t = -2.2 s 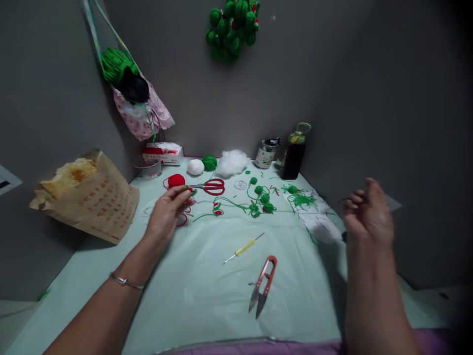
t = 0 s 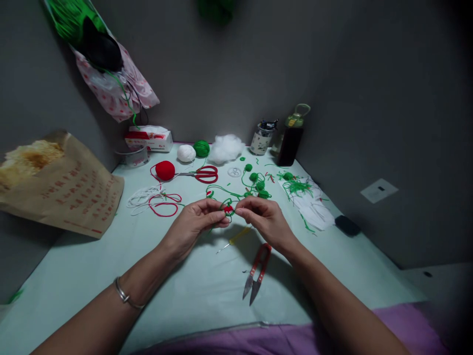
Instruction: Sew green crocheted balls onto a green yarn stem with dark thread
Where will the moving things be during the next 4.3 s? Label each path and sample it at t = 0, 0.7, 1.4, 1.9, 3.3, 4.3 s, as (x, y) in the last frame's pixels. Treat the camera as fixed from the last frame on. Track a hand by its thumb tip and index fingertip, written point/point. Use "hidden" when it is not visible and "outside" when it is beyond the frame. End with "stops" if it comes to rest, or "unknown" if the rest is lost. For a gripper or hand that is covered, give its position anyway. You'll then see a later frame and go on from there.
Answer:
crocheted watermelon slice: (228, 210) (228, 210) (215, 208) (218, 208) (229, 210) (224, 211)
needle with dark thread: (234, 210) (230, 215) (284, 192) (268, 212) (233, 214) (232, 217)
left hand: (229, 212)/(224, 209) (228, 212)/(222, 210) (219, 208)/(210, 205) (218, 207)/(211, 206) (230, 215)/(227, 207) (226, 212)/(220, 209)
right hand: (235, 208)/(236, 215) (233, 213)/(230, 215) (335, 170)/(338, 177) (275, 184)/(271, 178) (230, 210)/(232, 217) (237, 217)/(232, 221)

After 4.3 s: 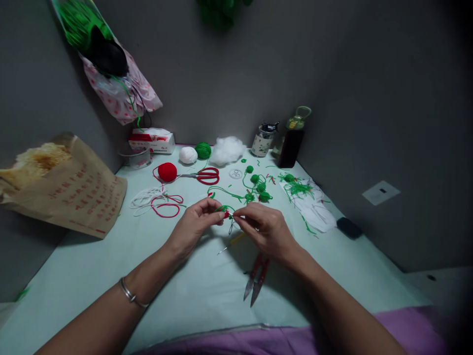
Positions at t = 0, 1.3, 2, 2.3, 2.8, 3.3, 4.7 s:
crocheted watermelon slice: (225, 212) (233, 220) (231, 220) (233, 220) (232, 221) (233, 221) (225, 210)
needle with dark thread: (233, 218) (243, 212) (288, 206) (227, 226) (271, 204) (227, 213) (230, 220)
left hand: (227, 213)/(222, 210) (231, 219)/(230, 218) (232, 217)/(228, 215) (232, 218)/(229, 215) (233, 218)/(229, 216) (234, 218)/(229, 210) (226, 212)/(222, 214)
right hand: (238, 218)/(233, 222) (241, 206)/(243, 220) (325, 170)/(326, 172) (238, 221)/(232, 221) (277, 198)/(277, 198) (235, 217)/(237, 225) (221, 225)/(222, 225)

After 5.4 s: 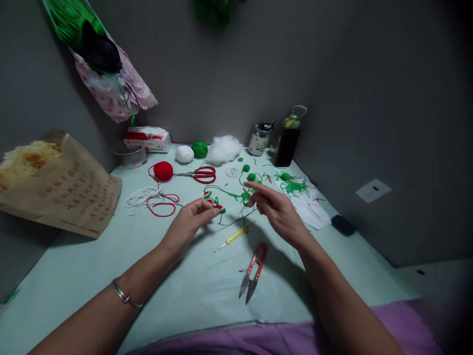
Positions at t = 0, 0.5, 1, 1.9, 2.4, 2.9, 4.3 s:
crocheted watermelon slice: (219, 208) (222, 211) (226, 213) (229, 216) (231, 221) hidden (208, 205)
needle with dark thread: (245, 215) (235, 212) (236, 213) (239, 216) (235, 222) (224, 221) (279, 226)
left hand: (220, 209)/(215, 213) (224, 213)/(217, 215) (225, 213)/(223, 216) (228, 215)/(228, 217) (231, 221)/(230, 223) (229, 215)/(224, 218) (210, 202)/(204, 205)
right hand: (253, 197)/(243, 186) (242, 208)/(237, 211) (241, 210)/(236, 212) (244, 211)/(238, 212) (238, 215)/(236, 218) (230, 218)/(224, 220) (356, 172)/(351, 161)

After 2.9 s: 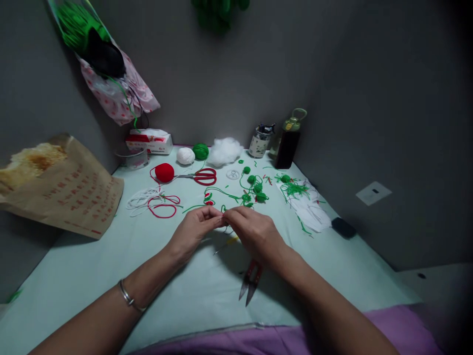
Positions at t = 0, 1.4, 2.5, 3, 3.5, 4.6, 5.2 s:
crocheted watermelon slice: hidden (209, 207) (225, 212) (220, 207) (221, 206) (228, 213) (230, 215)
needle with dark thread: (225, 223) (279, 228) (230, 224) (236, 221) (235, 220) (242, 224) (233, 225)
left hand: (229, 217)/(225, 220) (211, 204)/(205, 207) (224, 214)/(223, 218) (221, 209)/(218, 211) (220, 208)/(217, 210) (226, 215)/(225, 216) (229, 218)/(226, 220)
right hand: (231, 220)/(225, 222) (355, 175)/(350, 165) (225, 215)/(224, 222) (243, 207)/(236, 202) (242, 210)/(236, 211) (245, 209)/(240, 212) (239, 212)/(233, 214)

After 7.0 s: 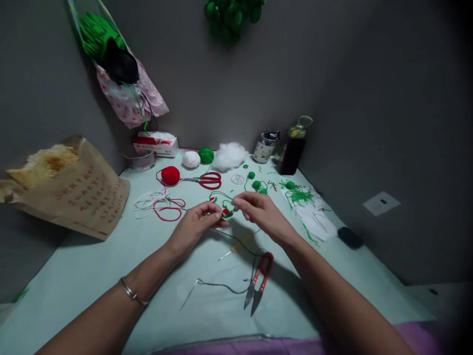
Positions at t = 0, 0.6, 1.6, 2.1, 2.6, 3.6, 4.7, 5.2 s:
crocheted watermelon slice: (226, 212) (228, 218) (224, 210) (222, 207) (224, 209) (217, 202) (223, 207) (217, 206)
orange thread snips: (259, 281) (259, 281) (259, 281) (259, 281) (254, 290) (238, 210) (236, 215) (253, 213)
left hand: (224, 213)/(221, 214) (226, 218)/(223, 221) (221, 211)/(220, 213) (220, 207)/(218, 211) (223, 211)/(221, 214) (217, 207)/(214, 207) (222, 211)/(219, 210) (217, 208)/(213, 210)
right hand: (231, 202)/(231, 208) (267, 186)/(260, 179) (230, 230)/(222, 232) (256, 236)/(246, 240) (267, 281)/(266, 291) (238, 218)/(237, 209) (238, 220)/(236, 219) (254, 214)/(253, 209)

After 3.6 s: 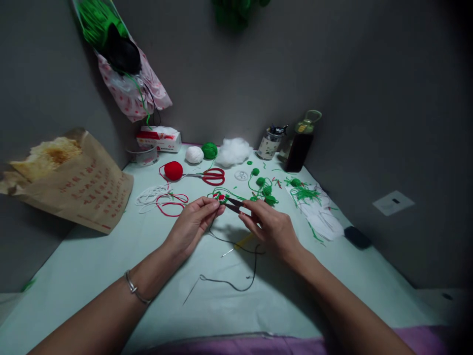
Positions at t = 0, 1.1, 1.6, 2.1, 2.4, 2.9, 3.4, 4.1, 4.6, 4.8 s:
crocheted watermelon slice: (221, 198) (226, 203) (221, 203) (214, 211) (215, 212) (211, 205) (207, 215) (207, 213) (192, 203) (194, 205)
needle with dark thread: (231, 283) (232, 284) (232, 284) (232, 284) (238, 249) (237, 254) (241, 248) stops
orange thread snips: (242, 207) (240, 212) (257, 210) (266, 220) stops
crocheted watermelon slice: hidden hidden hidden hidden hidden (219, 205) (219, 205) (218, 204) (225, 210) (232, 219)
left hand: (220, 203)/(217, 203) (226, 208)/(222, 207) (221, 204)/(216, 206) (209, 213)/(218, 211) (213, 210)/(218, 209) (220, 208)/(216, 205) (205, 199)/(204, 208) (213, 216)/(216, 215) (207, 201)/(208, 197) (233, 220)/(230, 215)
right hand: (242, 215)/(241, 206) (242, 217)/(240, 216) (258, 211)/(257, 206) (211, 280)/(205, 280) (199, 299)/(205, 299) (236, 238)/(235, 243) (277, 190)/(278, 193) (228, 209)/(224, 210) (228, 211)/(230, 211) (234, 220)/(238, 219)

